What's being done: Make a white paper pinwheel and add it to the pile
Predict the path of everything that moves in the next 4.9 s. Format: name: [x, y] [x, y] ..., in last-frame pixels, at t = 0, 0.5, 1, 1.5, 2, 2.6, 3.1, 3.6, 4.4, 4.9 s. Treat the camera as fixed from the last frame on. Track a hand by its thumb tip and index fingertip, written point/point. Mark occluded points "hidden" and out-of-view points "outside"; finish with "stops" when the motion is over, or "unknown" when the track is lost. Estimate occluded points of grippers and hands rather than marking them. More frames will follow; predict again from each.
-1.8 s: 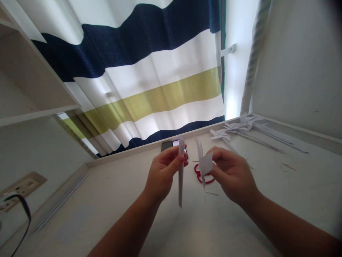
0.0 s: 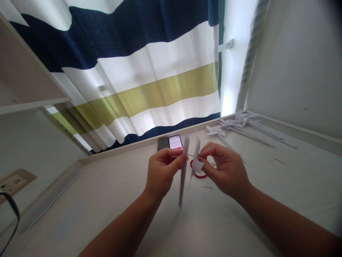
white paper pinwheel head: [196, 157] [197, 156] [197, 156] [197, 159] [200, 159] [201, 158] [200, 159] [206, 165] [199, 159] [203, 165]
rolled white paper stick: [183, 172] [182, 173] [181, 169] [183, 172] [184, 177] [186, 180] [186, 185] [189, 184] [193, 175] [189, 180]
left hand: [186, 157]/[184, 154] [186, 157]/[185, 154] [187, 156]/[185, 152] [188, 158]/[186, 154] [189, 161]/[188, 156] [191, 164]/[189, 158] [190, 160]/[191, 156] [197, 170]/[194, 163] [194, 167]/[197, 159] [194, 176]/[200, 164]
right hand: [200, 160]/[202, 161] [201, 161]/[198, 160] [201, 162]/[199, 161] [202, 165]/[199, 163] [202, 166]/[198, 163] [200, 169]/[198, 165] [204, 170]/[201, 165] [203, 172]/[201, 170] [201, 165]/[200, 165] [202, 177]/[195, 172]

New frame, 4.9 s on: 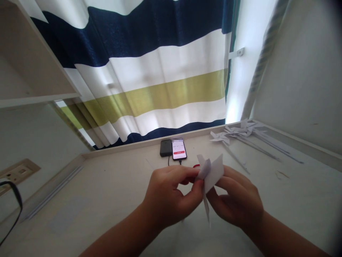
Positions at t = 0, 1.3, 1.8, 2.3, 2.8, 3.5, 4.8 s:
white paper pinwheel head: [211, 175] [197, 165] [195, 165] [196, 162] [191, 166] [166, 143] [182, 134]
rolled white paper stick: [196, 189] [190, 210] [181, 201] [177, 197] [179, 197] [169, 183] [185, 167]
left hand: [200, 185]/[207, 174] [197, 169]/[200, 170] [197, 169]/[194, 164] [193, 164]/[193, 167] [192, 163]/[191, 162] [165, 144]/[168, 149] [185, 164]/[182, 147]
right hand: [208, 186]/[203, 182] [207, 169]/[205, 159] [205, 160]/[208, 170] [204, 159]/[209, 167] [206, 160]/[204, 170] [173, 219]/[165, 203] [181, 190]/[181, 188]

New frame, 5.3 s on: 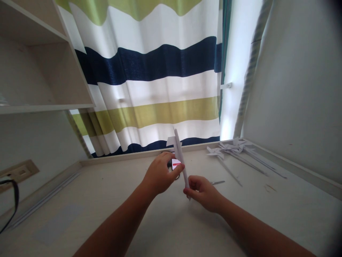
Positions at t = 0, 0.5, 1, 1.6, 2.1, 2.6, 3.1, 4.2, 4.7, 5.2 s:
white paper pinwheel head: [174, 145] [180, 141] [183, 140] [172, 152] [160, 172] [163, 172] stops
rolled white paper stick: [183, 164] [186, 162] [193, 158] [188, 167] [179, 179] stops
left hand: [183, 165]/[180, 159] [178, 184]/[175, 179] [172, 191]/[172, 188] [171, 186]/[170, 181] [144, 171]/[151, 166] [154, 172]/[153, 171] [157, 174]/[157, 176] [157, 172]/[159, 176] stops
right hand: [183, 191]/[188, 193] [189, 181]/[185, 177] [202, 175]/[198, 169] [199, 178]/[197, 176] [193, 186]/[193, 189] stops

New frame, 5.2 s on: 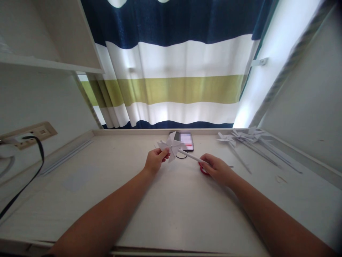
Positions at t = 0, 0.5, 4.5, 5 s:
white paper pinwheel head: [172, 146] [171, 147] [180, 135] [173, 144]
rolled white paper stick: [189, 155] [190, 158] [197, 149] [189, 152]
left hand: [168, 149]/[169, 153] [170, 151]/[170, 155] [84, 163]/[69, 159] [154, 139]/[155, 135]
right hand: [201, 163]/[201, 165] [199, 167]/[199, 167] [204, 161]/[205, 160] [202, 160]/[202, 163]

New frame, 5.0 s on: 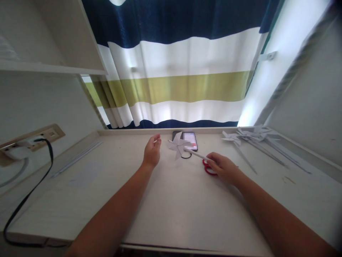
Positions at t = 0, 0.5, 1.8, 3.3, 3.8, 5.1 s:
left hand: [160, 140]/[160, 136] [166, 149]/[166, 146] [167, 151]/[162, 144] [175, 155]/[170, 152] [172, 152]/[169, 152] [182, 167]/[180, 160]

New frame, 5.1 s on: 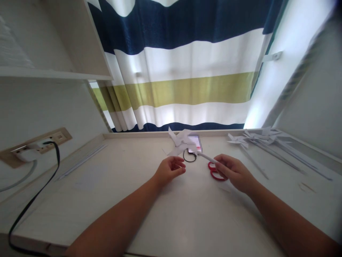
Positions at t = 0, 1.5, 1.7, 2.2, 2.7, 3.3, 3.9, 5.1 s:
white paper pinwheel head: [182, 142] [175, 152] [174, 152] [176, 156] [184, 161] [185, 164] [186, 165] [184, 160]
rolled white paper stick: [203, 155] [193, 161] [192, 162] [194, 180] [195, 198] [198, 201] [199, 209] [196, 200]
left hand: [186, 171]/[183, 163] [171, 154]/[171, 153] [174, 156]/[173, 154] [179, 160]/[177, 157] [186, 164]/[184, 163] [188, 168]/[188, 166] [188, 167]/[189, 166] [187, 168]/[186, 165]
right hand: [214, 164]/[213, 168] [210, 170]/[208, 177] [210, 170]/[208, 178] [207, 166]/[207, 170] [187, 163]/[186, 164] [188, 165]/[188, 167] [189, 165]/[188, 166] [199, 168]/[187, 160]

